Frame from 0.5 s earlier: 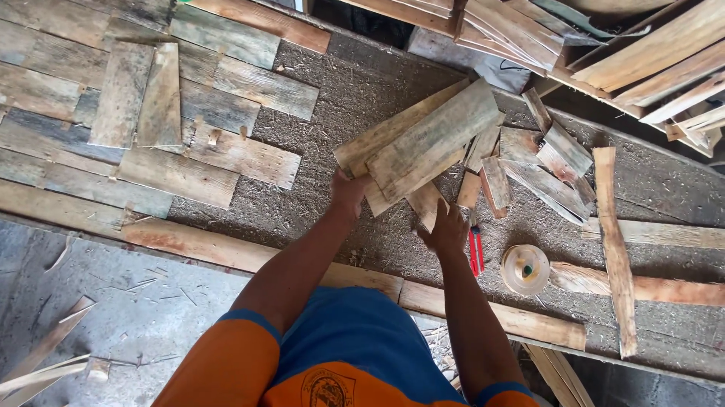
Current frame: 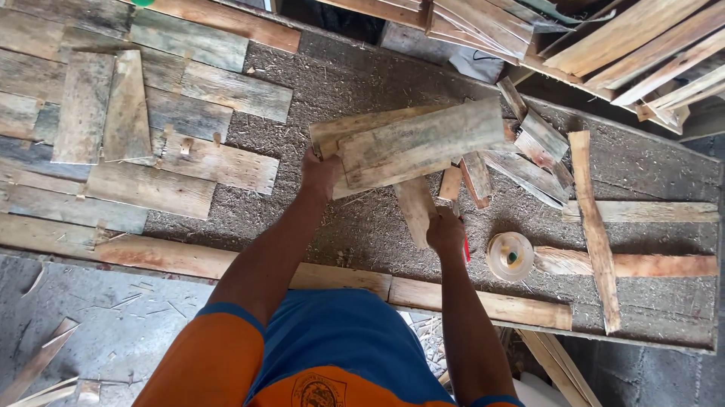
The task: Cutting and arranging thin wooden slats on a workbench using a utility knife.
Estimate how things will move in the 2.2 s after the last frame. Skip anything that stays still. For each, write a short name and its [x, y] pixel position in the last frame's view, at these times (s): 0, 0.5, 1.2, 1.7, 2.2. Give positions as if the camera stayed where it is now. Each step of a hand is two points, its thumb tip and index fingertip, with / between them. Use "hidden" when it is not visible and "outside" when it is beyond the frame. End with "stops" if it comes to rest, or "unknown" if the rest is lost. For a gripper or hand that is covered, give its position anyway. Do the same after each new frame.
stack of long wooden slats: [408, 145] [425, 156] stops
short tan wooden slat: [416, 207] [469, 234] [471, 238] [456, 235] [440, 223]
left hand: [341, 157]/[331, 147] [366, 183]/[358, 177] [381, 192]/[376, 163] [382, 193]/[382, 163] [386, 186]/[383, 174]
right hand: [430, 215]/[437, 209] [453, 255]/[457, 252] [447, 259]/[456, 255] [434, 257]/[442, 254] [425, 247]/[428, 242]

